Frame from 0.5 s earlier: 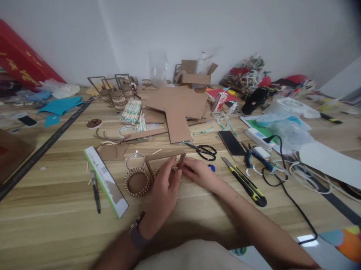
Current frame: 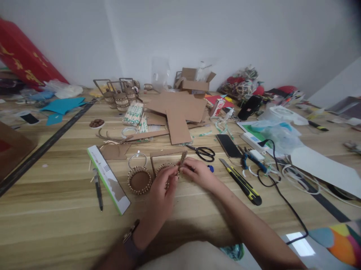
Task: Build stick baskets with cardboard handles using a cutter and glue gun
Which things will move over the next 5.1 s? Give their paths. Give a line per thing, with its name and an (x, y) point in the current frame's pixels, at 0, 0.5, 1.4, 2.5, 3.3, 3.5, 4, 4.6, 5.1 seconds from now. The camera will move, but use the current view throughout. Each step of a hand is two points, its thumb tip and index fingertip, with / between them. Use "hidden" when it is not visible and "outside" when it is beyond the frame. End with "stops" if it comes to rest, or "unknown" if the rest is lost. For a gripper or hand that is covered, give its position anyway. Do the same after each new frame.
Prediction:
black-handled scissors: (201, 152) (201, 152) (200, 153) (202, 164) (202, 161) (207, 147) (206, 151) stops
folded cardboard handle strip: (169, 153) (170, 153) (177, 165) (174, 167) (175, 163) (178, 164) (181, 153) (175, 150) (174, 151)
left hand: (176, 175)/(179, 168) (187, 154)/(190, 153) (180, 169)/(188, 164) (176, 176)/(186, 175) (180, 172)/(189, 169) (182, 172)/(189, 166) (190, 158)/(193, 156) stops
right hand: (180, 168)/(180, 172) (181, 167)/(177, 169) (208, 157)/(200, 152) (196, 177)/(187, 166) (201, 160)/(195, 156) (209, 150)/(201, 145) (203, 154)/(198, 153) (188, 167)/(183, 168) (185, 166)/(180, 167)

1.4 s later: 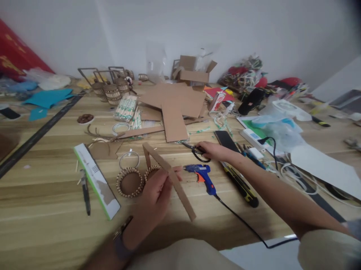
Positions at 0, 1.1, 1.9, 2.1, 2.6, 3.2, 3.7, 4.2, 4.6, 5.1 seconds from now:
black-handled scissors: (197, 151) (197, 170) (197, 163) (203, 145) (202, 150) stops
folded cardboard handle strip: (168, 170) (166, 172) (165, 168) (169, 169) (173, 156) (167, 152) (166, 153) stops
left hand: (171, 176)/(181, 168) (167, 182)/(178, 181) (171, 180)/(181, 175) (172, 181)/(182, 171) (183, 163)/(187, 159) (184, 161)/(189, 157) (183, 160)/(189, 158) (183, 160)/(188, 157) (180, 161)/(181, 156) (181, 160)/(183, 157)
right hand: (204, 155)/(196, 150) (188, 186)/(179, 171) (196, 162)/(190, 157) (206, 148)/(198, 143) (199, 156)/(193, 154) (181, 170)/(176, 171) (178, 169)/(173, 170) (177, 169)/(173, 173) (178, 165)/(175, 170) (178, 164)/(177, 169)

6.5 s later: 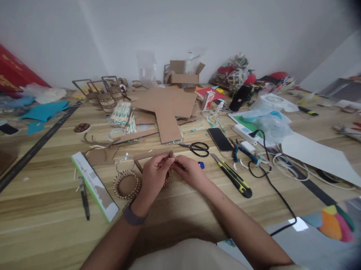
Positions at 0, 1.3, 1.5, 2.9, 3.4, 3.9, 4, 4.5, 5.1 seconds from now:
black-handled scissors: (196, 148) (196, 148) (196, 148) (205, 189) (198, 189) (194, 184) (193, 182) (190, 178) (192, 176)
right hand: (171, 166)/(167, 166) (177, 164)/(172, 164) (178, 163)/(173, 161) (208, 177)/(186, 189) (191, 160)/(173, 183) (187, 157)/(173, 180) (186, 155)/(172, 178) (181, 155)/(170, 174) (184, 153)/(171, 175)

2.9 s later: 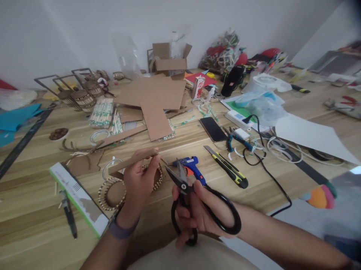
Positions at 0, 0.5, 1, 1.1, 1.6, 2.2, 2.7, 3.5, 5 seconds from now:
black-handled scissors: (193, 200) (187, 199) (182, 194) (181, 192) (177, 186) (178, 186) (180, 188) (188, 143) (192, 143)
small cardboard scrap: hidden hidden hidden hidden hidden hidden (165, 152) (172, 150) (172, 150)
right hand: (197, 184)/(175, 197) (179, 162)/(161, 191) (174, 159)/(161, 187) (172, 158)/(159, 185) (166, 158)/(157, 180) (168, 158)/(157, 181) (169, 158)/(164, 185) (192, 145)/(188, 140) (187, 165)/(191, 168)

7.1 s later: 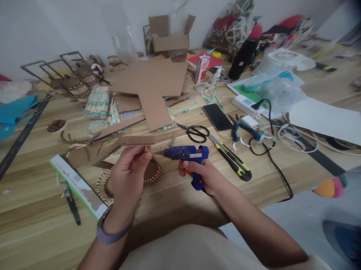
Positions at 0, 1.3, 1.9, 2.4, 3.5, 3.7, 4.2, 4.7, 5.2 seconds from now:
blue hot glue gun: (191, 157) (187, 155) (193, 141) (199, 149) (191, 153) (191, 153) (190, 154) (192, 152) (192, 152)
right hand: (180, 164)/(183, 169) (177, 158)/(179, 163) (192, 163)/(189, 151) (191, 158)/(188, 158) (185, 153)/(184, 164) stops

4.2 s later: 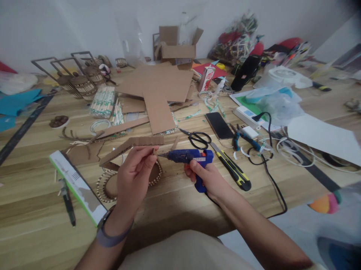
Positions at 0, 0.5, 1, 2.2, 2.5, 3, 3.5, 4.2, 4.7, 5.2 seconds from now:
blue hot glue gun: (195, 160) (197, 158) (198, 158) (196, 162) (202, 161) (197, 157) (196, 156) (196, 160) stops
right hand: (190, 160)/(187, 171) (194, 160)/(186, 170) (194, 159)/(187, 170) (189, 164)/(187, 174) (195, 162)/(186, 171) (195, 155)/(182, 166) (195, 155)/(186, 166) (193, 160)/(188, 171) (192, 162)/(191, 174) (192, 160)/(192, 174)

